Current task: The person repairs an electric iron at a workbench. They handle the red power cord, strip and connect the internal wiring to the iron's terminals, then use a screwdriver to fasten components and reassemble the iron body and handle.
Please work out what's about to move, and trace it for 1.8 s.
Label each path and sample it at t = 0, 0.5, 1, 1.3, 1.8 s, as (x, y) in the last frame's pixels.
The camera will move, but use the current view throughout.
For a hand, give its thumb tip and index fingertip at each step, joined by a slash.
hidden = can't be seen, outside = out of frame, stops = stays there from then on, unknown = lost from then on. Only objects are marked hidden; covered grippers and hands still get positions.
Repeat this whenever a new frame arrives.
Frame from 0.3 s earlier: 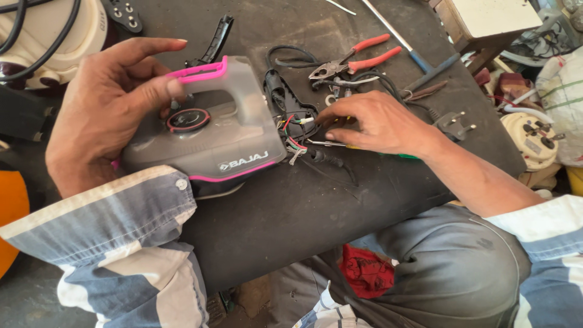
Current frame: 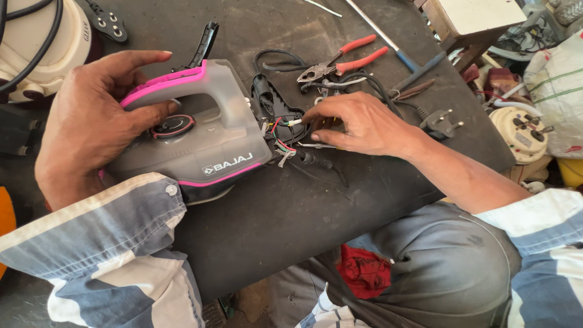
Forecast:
left hand: (174, 112)/(169, 56) (156, 96)/(148, 43) (160, 97)/(153, 43) (157, 115)/(161, 61) (167, 124)/(165, 60)
right hand: (316, 137)/(308, 119) (314, 132)/(307, 113) (314, 125)/(307, 108) (309, 120)/(297, 100) (302, 124)/(292, 105)

